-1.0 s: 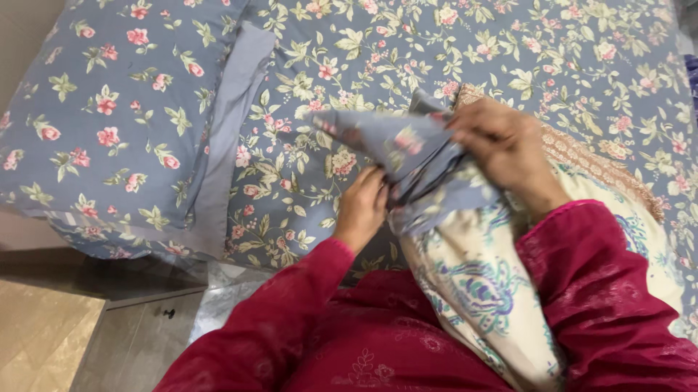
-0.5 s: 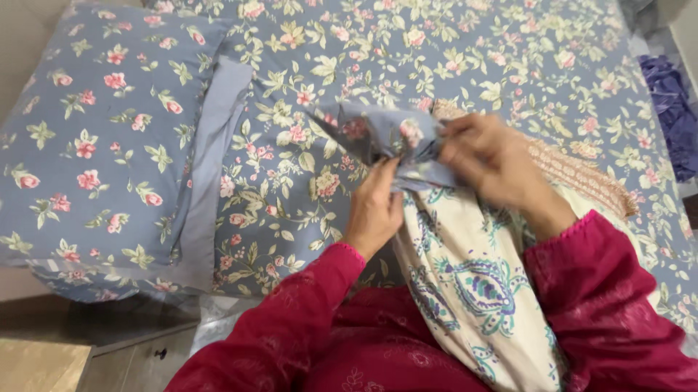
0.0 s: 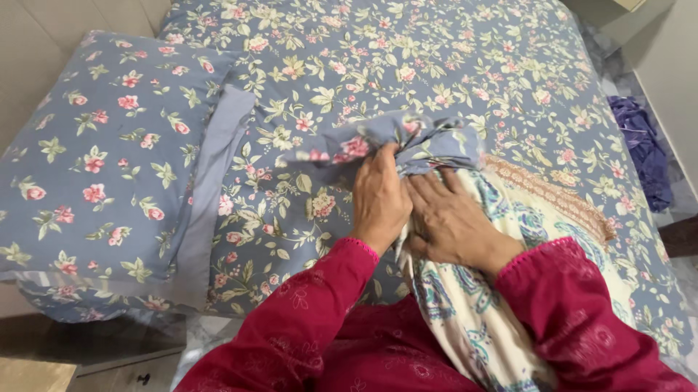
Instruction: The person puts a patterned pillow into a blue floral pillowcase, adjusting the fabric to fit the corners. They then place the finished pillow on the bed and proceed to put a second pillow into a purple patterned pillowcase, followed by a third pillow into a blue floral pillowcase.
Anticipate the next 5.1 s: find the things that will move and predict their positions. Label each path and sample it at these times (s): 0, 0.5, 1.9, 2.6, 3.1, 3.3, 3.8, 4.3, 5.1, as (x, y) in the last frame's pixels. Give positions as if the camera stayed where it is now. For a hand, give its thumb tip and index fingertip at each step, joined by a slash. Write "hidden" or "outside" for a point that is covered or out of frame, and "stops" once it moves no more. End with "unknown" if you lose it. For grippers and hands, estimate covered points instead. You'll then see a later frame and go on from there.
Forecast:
blue floral pillowcase: (393, 147) (379, 178) (406, 242) (434, 90) (367, 136) (361, 145) (356, 146) (378, 152) (382, 161)
cream paisley pillow: (496, 272) (489, 258) (511, 316) (556, 241) (540, 265) (528, 271) (499, 281) (503, 284) (490, 275)
left hand: (400, 175)/(400, 150) (397, 190)/(398, 178) (396, 206)/(391, 198) (427, 127)/(404, 84) (414, 127)/(421, 110) (436, 157)/(445, 132) (447, 161)/(451, 146) (438, 187)/(442, 159) (384, 206)/(382, 192)
right hand: (410, 239)/(411, 183) (402, 262)/(384, 253) (468, 225)/(458, 224) (483, 133)/(512, 79) (413, 187)/(429, 163) (435, 168)/(472, 122) (441, 166)/(429, 115) (458, 141)/(452, 120) (459, 200)/(454, 182)

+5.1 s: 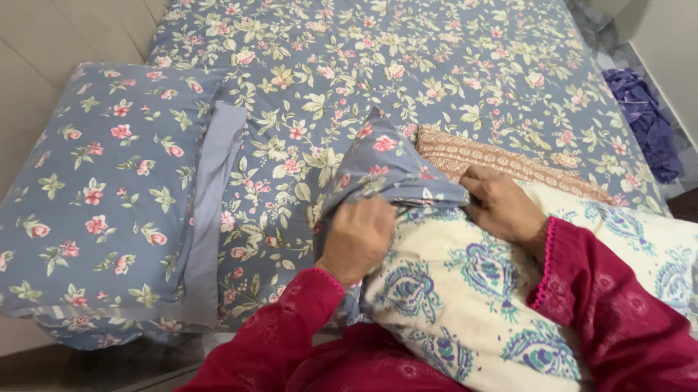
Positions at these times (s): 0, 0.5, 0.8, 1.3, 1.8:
blue floral pillowcase: (382, 174) (352, 225) (357, 215) (288, 219) (267, 175)
cream paisley pillow: (502, 283) (491, 260) (476, 250) (423, 209) (420, 222)
left hand: (387, 220)/(384, 206) (444, 260)/(445, 251) (372, 278)/(347, 279) (351, 184)/(349, 185) (326, 203)/(313, 189)
right hand: (463, 207)/(457, 189) (434, 208)/(422, 189) (438, 223)/(433, 197) (415, 188)/(403, 167) (435, 178)/(431, 168)

